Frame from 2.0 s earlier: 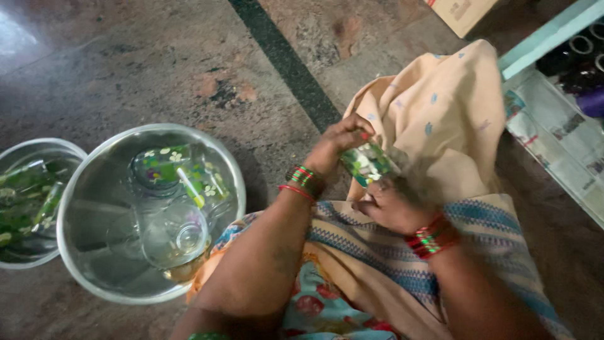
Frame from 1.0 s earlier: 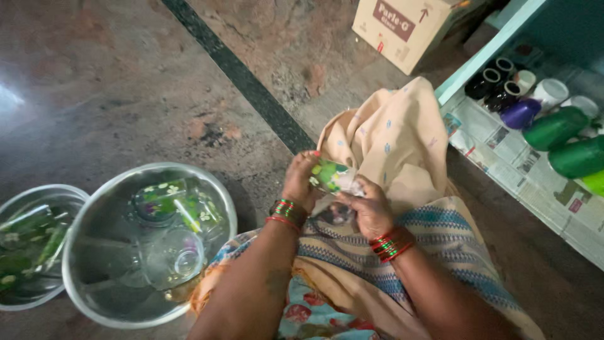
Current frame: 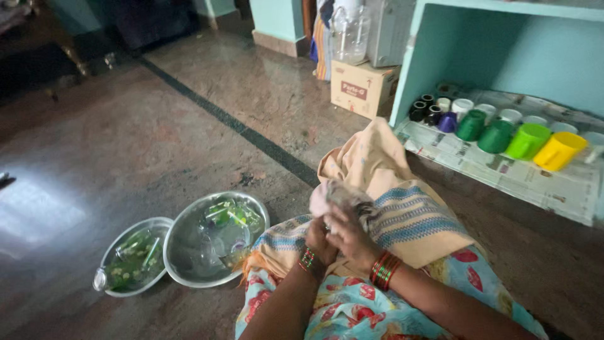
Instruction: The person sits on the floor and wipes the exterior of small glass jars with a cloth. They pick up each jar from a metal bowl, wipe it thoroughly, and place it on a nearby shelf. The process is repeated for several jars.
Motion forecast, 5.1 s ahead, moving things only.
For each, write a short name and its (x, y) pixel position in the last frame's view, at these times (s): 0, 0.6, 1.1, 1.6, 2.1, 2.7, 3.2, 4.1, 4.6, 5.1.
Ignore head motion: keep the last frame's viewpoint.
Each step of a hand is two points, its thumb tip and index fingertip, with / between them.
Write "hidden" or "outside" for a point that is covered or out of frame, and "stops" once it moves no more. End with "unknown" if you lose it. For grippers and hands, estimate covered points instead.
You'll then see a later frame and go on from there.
green floral glass jar: hidden hidden (326, 221) (333, 198) (338, 181) (354, 197) (349, 184) (349, 186) (344, 185) (353, 183)
pale pink wiping cloth: (338, 199) (336, 217) (340, 206) (358, 159) (342, 161) (358, 169) (360, 180) (358, 177) (350, 173) (361, 176)
left hand: (322, 214)/(338, 204) (317, 224)/(333, 211) (316, 215)/(336, 202) (337, 173)/(349, 161) (329, 175)/(343, 169) (344, 183)/(354, 180) (333, 175)/(350, 170) (336, 184)/(348, 177) (340, 182)/(350, 177) (350, 180)/(359, 179)
right hand: (330, 233)/(327, 213) (325, 268)/(317, 239) (325, 240)/(321, 215) (347, 187)/(343, 171) (343, 182)/(341, 165) (354, 175)/(360, 162) (358, 173)/(356, 164) (356, 175)/(353, 164) (349, 176)/(348, 157) (359, 174)/(361, 161)

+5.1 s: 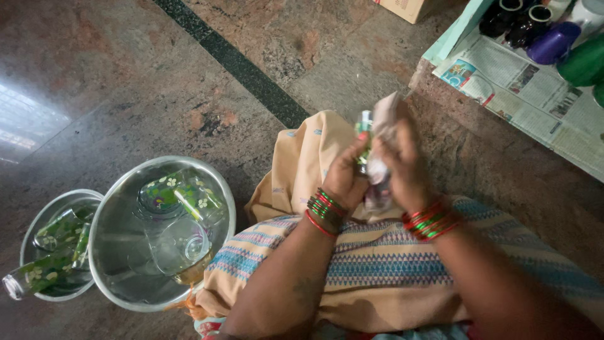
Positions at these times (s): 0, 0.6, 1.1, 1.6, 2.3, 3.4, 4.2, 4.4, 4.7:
green floral glass jar: (366, 142) (363, 151) (385, 128) (381, 140) (351, 140) (376, 171) (355, 155) (351, 154) (349, 155)
pale pink wiping cloth: (382, 142) (374, 178) (402, 154) (420, 131) (380, 166) (391, 193) (366, 191) (360, 193) (359, 192)
left hand: (363, 137)/(378, 134) (349, 131)/(351, 121) (374, 136)/(369, 116) (353, 120)/(368, 120) (323, 117)/(336, 120) (364, 139)/(372, 136) (338, 116)/(347, 121) (327, 124)/(337, 122) (325, 122)/(337, 124)
right hand: (380, 140)/(388, 110) (355, 194)/(344, 164) (405, 125)/(399, 122) (417, 140)/(415, 116) (372, 170)/(371, 129) (385, 199)/(359, 184) (363, 191)/(348, 171) (360, 194)/(345, 172) (356, 195)/(343, 164)

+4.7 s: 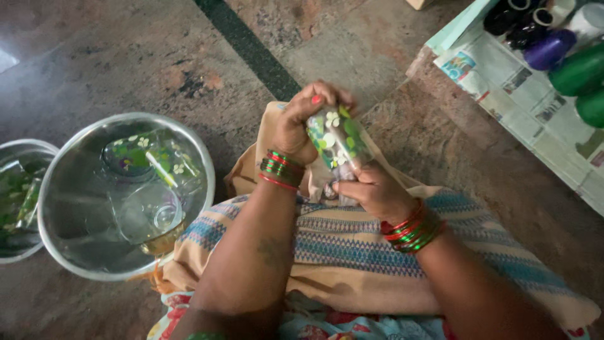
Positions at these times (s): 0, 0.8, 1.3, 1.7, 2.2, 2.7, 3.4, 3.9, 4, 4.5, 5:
green floral glass jar: (337, 139) (348, 132) (363, 142) (352, 134) (339, 123) (325, 113) (335, 116) (351, 115) (344, 107) (388, 133) (370, 121)
pale pink wiping cloth: (342, 179) (368, 183) (400, 129) (344, 117) (348, 123) (345, 156) (345, 179) (364, 165) (355, 174) (394, 176) (416, 103)
left hand: (316, 101)/(328, 104) (329, 107)/(350, 111) (362, 114)/(378, 115) (342, 113)/(361, 111) (335, 108)/(360, 104) (305, 98)/(327, 91) (333, 110)/(321, 92) (363, 134)/(340, 80) (355, 127)/(328, 81) (383, 162)/(385, 105) (348, 102)/(361, 114)
right hand: (338, 181)/(328, 149) (366, 154)/(356, 129) (412, 109)/(418, 93) (345, 146)/(335, 118) (358, 143)/(345, 116) (359, 138)/(359, 100) (365, 138)/(350, 129) (390, 126)/(376, 118) (379, 133)/(363, 129) (394, 124)/(392, 115) (412, 104)/(412, 86)

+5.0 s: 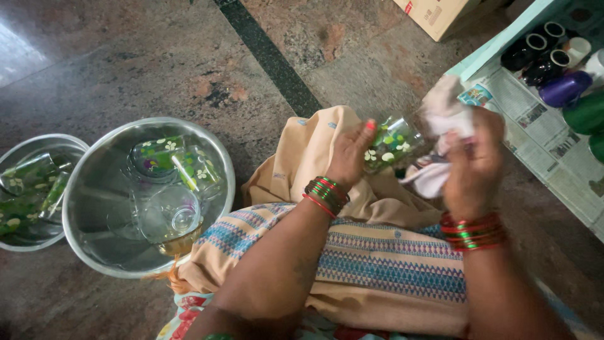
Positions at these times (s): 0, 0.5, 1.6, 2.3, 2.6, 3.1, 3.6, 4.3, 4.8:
green floral glass jar: (392, 144) (395, 150) (364, 161) (366, 159) (375, 155) (385, 148) (379, 140) (380, 143) (529, 173)
pale pink wiping cloth: (441, 132) (431, 162) (362, 187) (366, 189) (388, 193) (422, 139) (385, 192) (402, 175) (402, 175)
left hand: (372, 124)/(382, 136) (371, 132)/(375, 148) (358, 121)/(366, 123) (363, 121)/(370, 121) (365, 123)/(377, 121) (381, 139)/(391, 118) (372, 132)/(351, 128) (368, 137)/(352, 146) (494, 159)/(485, 154)
right hand: (437, 132)/(438, 116) (444, 133)/(459, 117) (361, 193)/(349, 174) (357, 189)/(348, 169) (382, 184)/(374, 158) (429, 141)/(432, 127) (402, 151)/(396, 135) (402, 161)/(407, 137) (539, 191)/(577, 163)

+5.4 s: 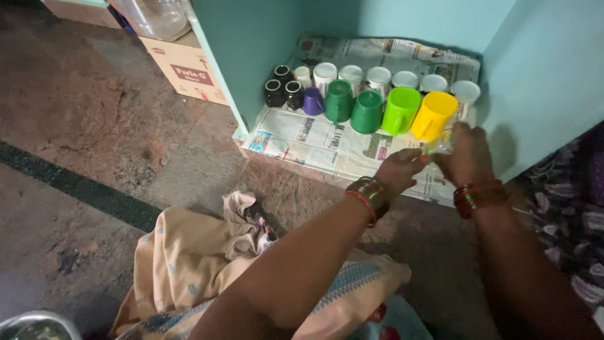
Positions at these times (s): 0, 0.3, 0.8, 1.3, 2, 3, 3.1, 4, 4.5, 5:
green floral glass jar: (442, 142) (452, 128) (464, 115) hidden hidden hidden hidden hidden hidden hidden
pale pink wiping cloth: (247, 223) (247, 223) (247, 223) (247, 223) (251, 204) (202, 250) (209, 248) (218, 245) (242, 213) (226, 240)
green floral glass jar: outside outside outside outside outside outside outside outside (29, 332) (193, 239)
left hand: (420, 175)/(432, 157) (429, 156)/(424, 152) (383, 163)/(382, 160) (273, 180)/(269, 165) (111, 278)/(114, 266) (83, 335)/outside (78, 335)/outside outside (27, 324)/(45, 307) (183, 238)/(196, 226)
right hand: (434, 158)/(453, 132) (452, 135)/(472, 113) (459, 126)/(484, 96) (297, 178)/(298, 147) (246, 237)/(249, 227) (200, 237)/(198, 218) (213, 245)/(210, 221) (232, 241)/(232, 238) (252, 167)/(243, 169) (238, 207)/(232, 204)

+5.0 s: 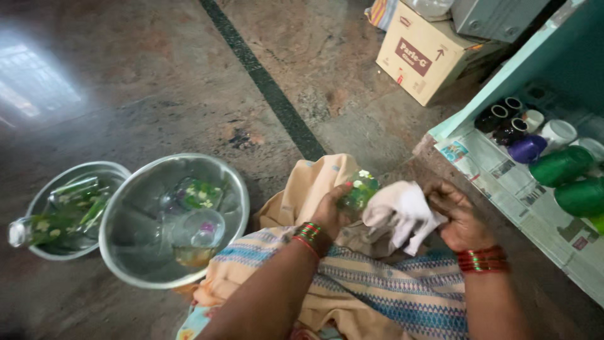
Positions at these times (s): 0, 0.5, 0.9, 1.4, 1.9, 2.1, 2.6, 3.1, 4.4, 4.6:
pale pink wiping cloth: (398, 215) (418, 208) (400, 208) (462, 204) (407, 228) (392, 223) (382, 249) (383, 208) (374, 223) (352, 225)
green floral glass jar: (358, 192) (359, 192) (364, 204) (374, 206) (364, 195) (364, 201) (369, 214) (356, 197) (361, 205) (351, 204)
left hand: (348, 184)/(358, 182) (344, 184)/(356, 183) (346, 193)/(368, 195) (353, 190)/(372, 192) (345, 173)/(361, 180) (350, 178)/(364, 184) (359, 187)/(368, 191) (342, 176)/(357, 179) (347, 181)/(356, 184) (345, 179)/(350, 173)
right hand: (431, 196)/(424, 189) (459, 180)/(429, 179) (416, 199)/(413, 184) (497, 172)/(490, 157) (420, 194)/(414, 179) (403, 189)/(412, 180) (384, 227)/(373, 214) (376, 222)/(394, 181) (374, 232)/(362, 223) (358, 235)/(345, 212)

